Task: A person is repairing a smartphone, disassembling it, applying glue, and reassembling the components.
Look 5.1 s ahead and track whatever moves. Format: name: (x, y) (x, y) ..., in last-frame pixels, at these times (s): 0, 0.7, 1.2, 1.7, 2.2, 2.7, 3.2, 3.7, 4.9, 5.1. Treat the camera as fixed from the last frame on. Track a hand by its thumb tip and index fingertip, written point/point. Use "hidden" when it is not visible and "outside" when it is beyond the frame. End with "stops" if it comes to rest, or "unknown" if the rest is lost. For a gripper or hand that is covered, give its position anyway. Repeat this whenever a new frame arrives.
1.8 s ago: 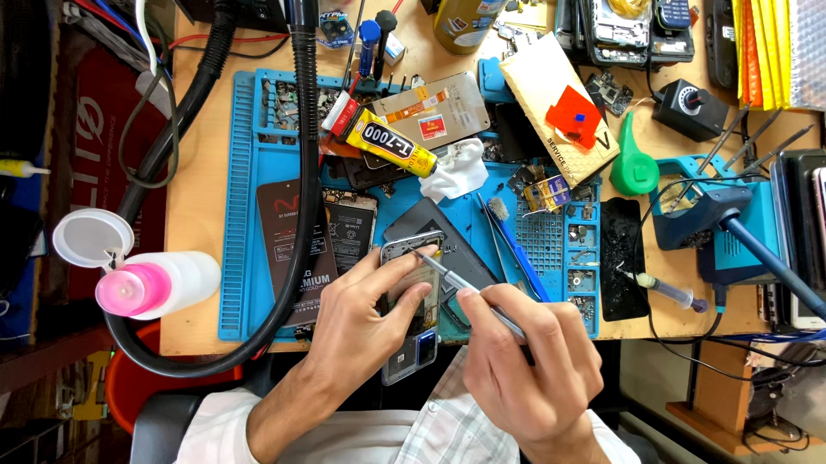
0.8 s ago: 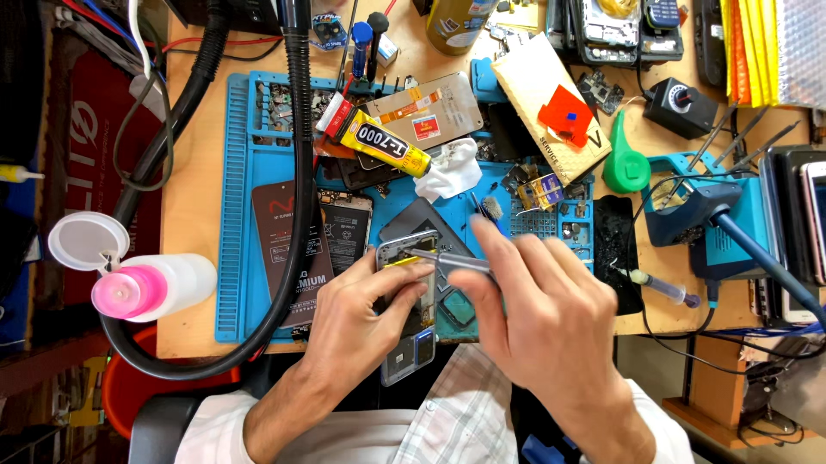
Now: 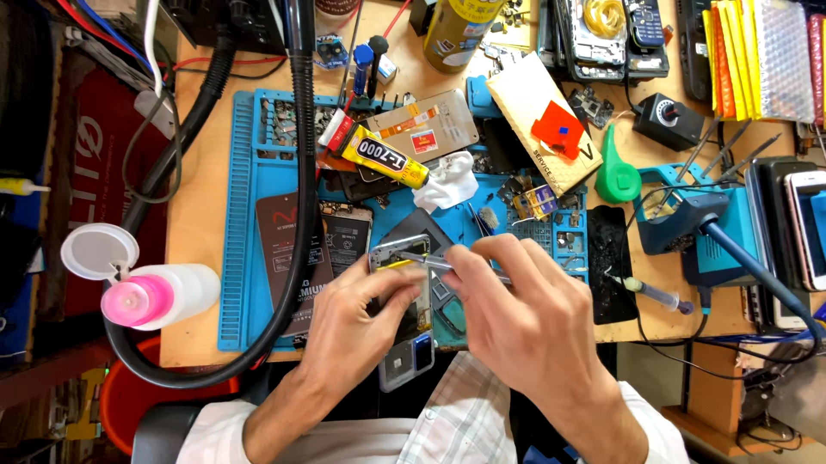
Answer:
silver precision screwdriver: (452, 266) (498, 278) (491, 297) (483, 299) (479, 299) (475, 290) (475, 288) (472, 290) (464, 283) (466, 283)
left hand: (418, 288)/(426, 274) (393, 267)/(404, 268) (424, 288)/(427, 271) (420, 286)/(420, 279) (422, 296)/(419, 285) stops
right hand: (453, 260)/(455, 257) (503, 282)/(503, 277) (503, 300)/(503, 294) (496, 303)/(499, 299) (487, 303)/(492, 297) (483, 286)/(480, 283) (481, 290)/(488, 282) (480, 291)/(480, 282) (475, 279)/(451, 285) (479, 277)/(450, 282)

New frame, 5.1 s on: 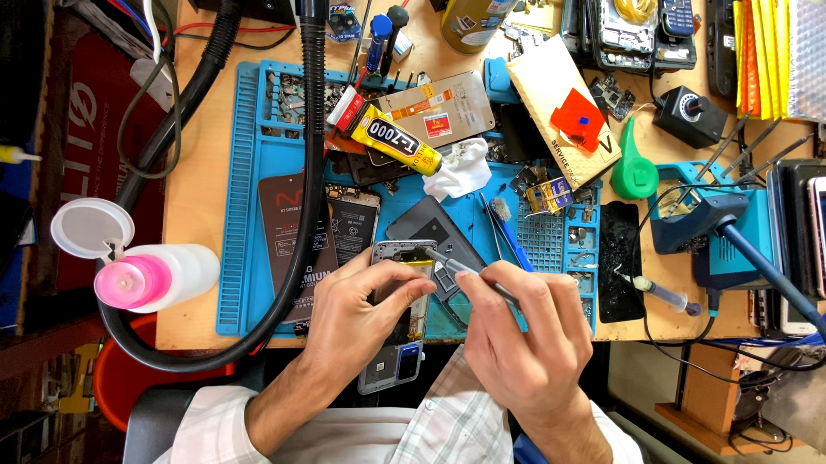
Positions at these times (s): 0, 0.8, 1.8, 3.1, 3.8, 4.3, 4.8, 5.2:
silver precision screwdriver: (480, 281) (478, 259) (489, 296) (478, 292) (457, 294) (455, 276) (460, 265) (463, 269)
left hand: (429, 285)/(426, 281) (428, 284)/(422, 286) (426, 295)/(416, 283) (432, 297)/(420, 283) (412, 276)/(419, 243) (414, 278)/(419, 257) (418, 282)/(431, 267) (415, 283)/(429, 268)
right hand: (495, 275)/(464, 279) (478, 253)/(480, 261) (494, 301)/(503, 295) (491, 285)/(487, 287) (475, 304)/(446, 299) (453, 287)/(462, 270) (463, 271)/(484, 246) (464, 268)/(475, 271)

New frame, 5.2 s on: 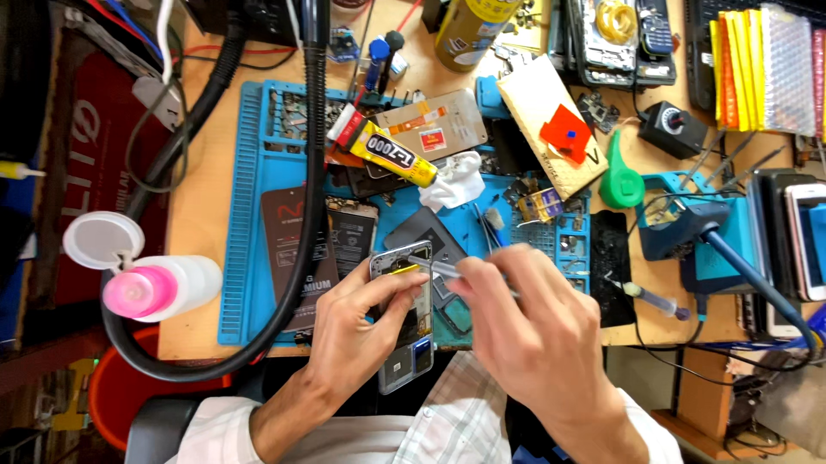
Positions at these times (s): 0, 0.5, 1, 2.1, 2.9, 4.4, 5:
silver precision screwdriver: (457, 272) (461, 275) (500, 275) (485, 302) (481, 296) (449, 287) (451, 288)
left hand: (412, 288)/(425, 274) (413, 290)/(427, 276) (399, 271)/(408, 268) (425, 291)/(424, 283) (425, 297)/(429, 289) (414, 295)/(429, 272) (417, 298)/(425, 284)
right hand: (457, 270)/(468, 274) (457, 268)/(468, 280) (506, 278)/(508, 277) (489, 307)/(495, 301) (496, 295)/(492, 286) (438, 302)/(455, 257) (454, 285)/(455, 287)

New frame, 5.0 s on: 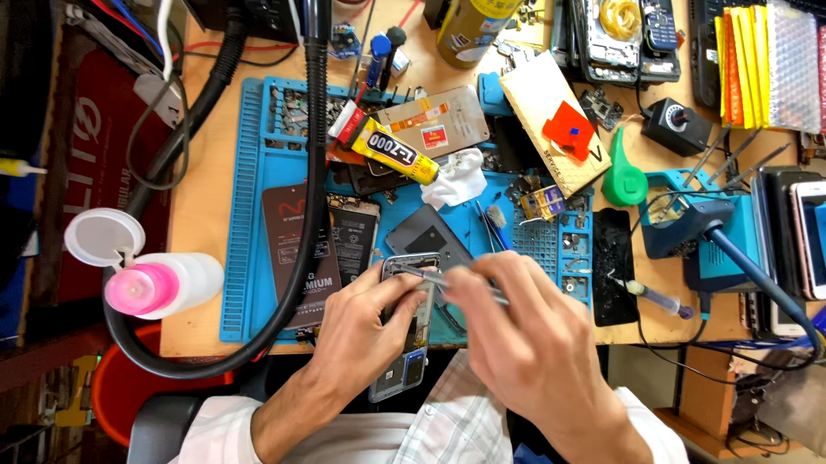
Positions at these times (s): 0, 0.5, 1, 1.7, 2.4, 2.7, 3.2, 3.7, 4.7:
silver precision screwdriver: (453, 284) (447, 277) (451, 280) (501, 280) (477, 301) (491, 299) (485, 296) (469, 305) (452, 295)
right hand: (456, 280)/(456, 283) (442, 276)/(469, 289) (448, 272)/(458, 280) (505, 282)/(508, 281) (488, 295)/(477, 306) (499, 300)/(504, 296) (491, 297)/(494, 291) (476, 316)/(463, 308) (471, 296)/(451, 296)

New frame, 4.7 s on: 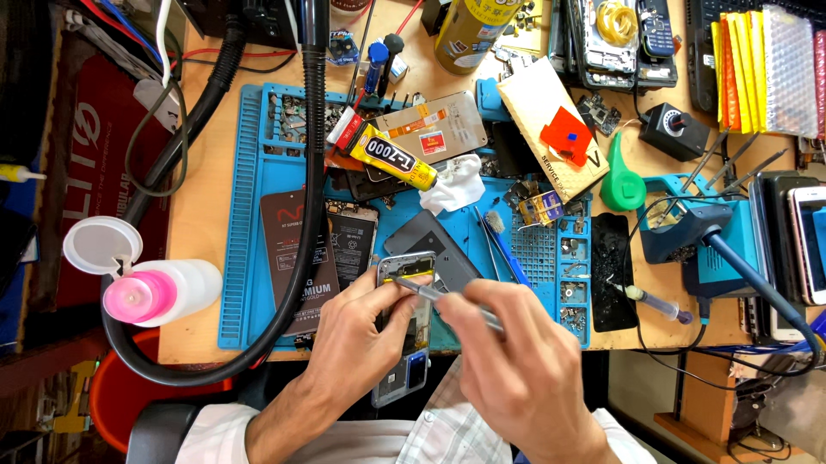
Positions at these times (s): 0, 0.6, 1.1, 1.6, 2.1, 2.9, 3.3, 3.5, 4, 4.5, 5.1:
silver precision screwdriver: (449, 302) (450, 296) (451, 287) (502, 283) (491, 308) (482, 316) (480, 313) (479, 313) (480, 302) (488, 287) (486, 286)
left hand: (412, 299)/(428, 276) (414, 300)/(422, 291) (416, 301)/(429, 286) (394, 284)/(415, 282) (427, 297)/(430, 281) (423, 299)/(425, 285) stops
right hand: (468, 303)/(448, 303) (433, 306)/(453, 261) (457, 288)/(466, 292) (504, 284)/(505, 283) (503, 313)/(504, 308) (493, 318)/(494, 314) (488, 316)/(489, 310) (489, 312)/(483, 311) (483, 302)/(485, 294) (495, 289)/(504, 286) (492, 289)/(497, 285)

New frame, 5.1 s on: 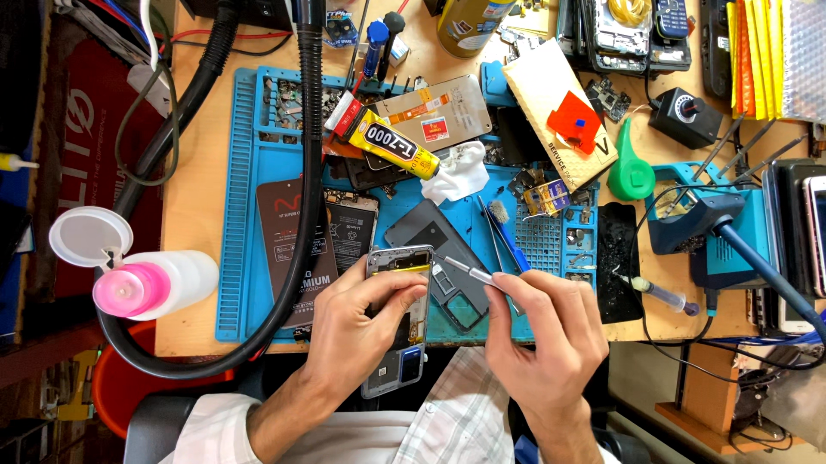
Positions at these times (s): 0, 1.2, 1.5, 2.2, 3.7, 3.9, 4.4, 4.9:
silver precision screwdriver: (488, 278) (471, 256) (466, 255) (490, 293) (481, 278) (480, 276) (476, 263) (477, 257)
right hand: (494, 281)/(499, 278) (467, 244)/(508, 280) (462, 248)/(511, 282) (493, 296)/(500, 291) (487, 278)/(469, 288) (493, 281)/(467, 284) (456, 271)/(486, 230) (464, 263)/(470, 214)

